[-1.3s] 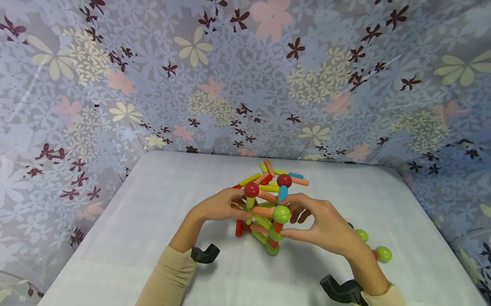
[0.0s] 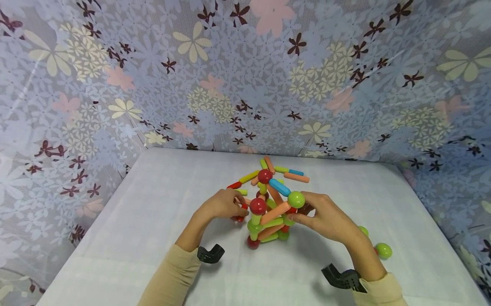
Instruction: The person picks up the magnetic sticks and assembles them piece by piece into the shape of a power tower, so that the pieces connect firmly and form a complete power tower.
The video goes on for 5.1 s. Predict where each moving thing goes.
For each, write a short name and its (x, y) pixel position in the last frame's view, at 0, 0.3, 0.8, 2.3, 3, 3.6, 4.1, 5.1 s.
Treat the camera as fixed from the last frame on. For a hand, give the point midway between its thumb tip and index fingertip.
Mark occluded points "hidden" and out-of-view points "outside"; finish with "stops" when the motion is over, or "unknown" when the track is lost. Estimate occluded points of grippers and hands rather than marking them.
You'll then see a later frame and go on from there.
short red magnetic stick: (241, 213) (249, 189) (260, 188) (265, 206) (269, 210) stops
short lime green magnetic stick: hidden hidden hidden hidden hidden (295, 194) (291, 192) (279, 196)
left hand: (253, 209) (254, 184) (262, 188) (256, 184) (269, 175) (269, 176) (271, 178) (271, 179)
right hand: (294, 213) (293, 213) (293, 212) (284, 201) (282, 188) (303, 194) (293, 188) (287, 188)

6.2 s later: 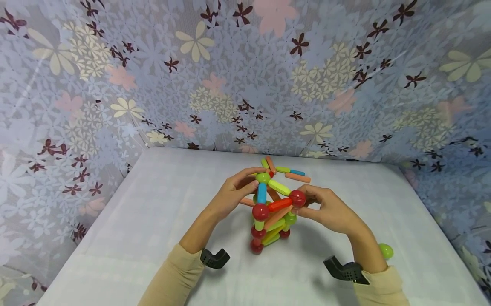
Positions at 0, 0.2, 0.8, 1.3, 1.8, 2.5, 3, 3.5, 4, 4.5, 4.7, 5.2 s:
magnetic stick and ball tower: (273, 216) (273, 216) (272, 216) (274, 216) (273, 216) (274, 217) (273, 216) (273, 216) (274, 214) (284, 215) stops
short red magnetic stick: (280, 204) (280, 205) (279, 205) (280, 205) (280, 206) (281, 206) (280, 206) (281, 205) (282, 204) (297, 190) stops
short blue magnetic stick: (298, 173) (298, 173) (298, 173) (297, 175) (307, 187) (303, 187) (303, 186) (303, 186) (303, 182) (283, 163) stops
short lime green magnetic stick: (283, 169) (283, 169) (283, 169) (287, 170) (295, 183) (294, 183) (297, 185) (313, 193) (301, 218) (308, 206) (311, 201) (321, 185)
left hand: (267, 176) (267, 176) (267, 176) (269, 176) (270, 177) (270, 176) (269, 176) (270, 175) (265, 174) (272, 202) (272, 205) (273, 207)
right hand: (298, 204) (297, 208) (297, 184) (302, 177) (308, 185) (311, 176) (303, 192) (309, 197) (288, 221) unknown

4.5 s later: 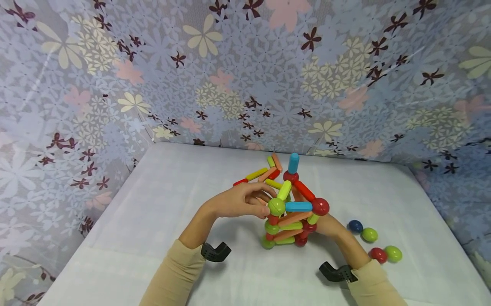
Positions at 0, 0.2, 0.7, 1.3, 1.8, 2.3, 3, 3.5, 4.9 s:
short lime green magnetic stick: (315, 207) (319, 201) (329, 186) (325, 192) stops
short lime green magnetic stick: hidden hidden hidden hidden (253, 188) (256, 191) (258, 173) (279, 194) (281, 194)
dark blue magnetic ball: (354, 227) (354, 227) (354, 227) hidden hidden hidden hidden hidden (342, 171)
left hand: (278, 202) (278, 205) (280, 207) (276, 206) (256, 189) (259, 190) (266, 175) (285, 197) (287, 205)

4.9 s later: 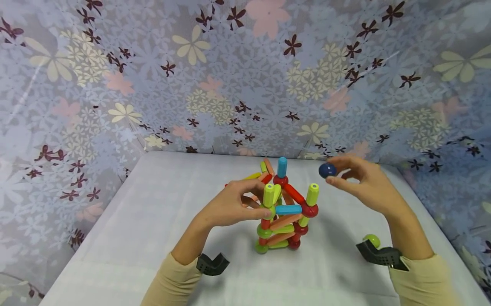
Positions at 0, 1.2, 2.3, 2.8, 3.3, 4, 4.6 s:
dark blue magnetic ball: (328, 171) (288, 151) stops
lime green magnetic ball: (371, 242) (374, 240) (316, 174) stops
red magnetic ball: (365, 253) (365, 253) (365, 253) (389, 235) (389, 232) (306, 162) (273, 177)
right hand: (330, 172) (365, 233) (344, 177) (388, 224) (389, 226) (316, 165) (304, 165)

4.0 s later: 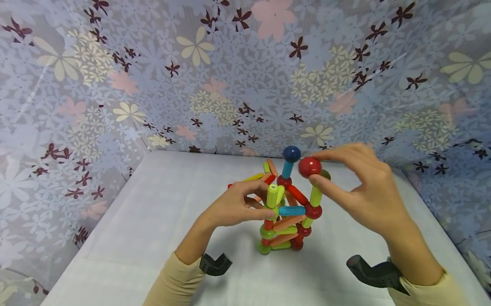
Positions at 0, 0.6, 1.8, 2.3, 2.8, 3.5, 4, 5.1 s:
red magnetic ball: (310, 167) (275, 180) stops
long peach magnetic stick: hidden hidden (259, 198) (256, 186) (274, 168) (283, 173) stops
left hand: (279, 206) (279, 205) (263, 200) (263, 185) (276, 175) (281, 180) (281, 180) (277, 189)
right hand: (320, 171) (308, 170) (318, 206) (317, 205) (318, 205) (318, 205) (310, 195) (298, 195)

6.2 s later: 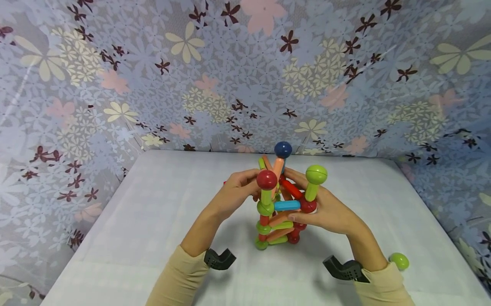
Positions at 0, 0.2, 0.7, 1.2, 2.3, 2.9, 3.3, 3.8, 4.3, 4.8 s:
dark blue magnetic ball: (283, 150) (283, 150) (272, 148) (278, 149) (279, 149) (273, 147) stops
left hand: (275, 180) (277, 180) (277, 175) (279, 171) (282, 171) (278, 171) (278, 169) stops
right hand: (290, 191) (290, 191) (291, 192) (288, 196) (290, 191) (289, 191) (292, 190) (290, 190) (315, 155) (280, 144)

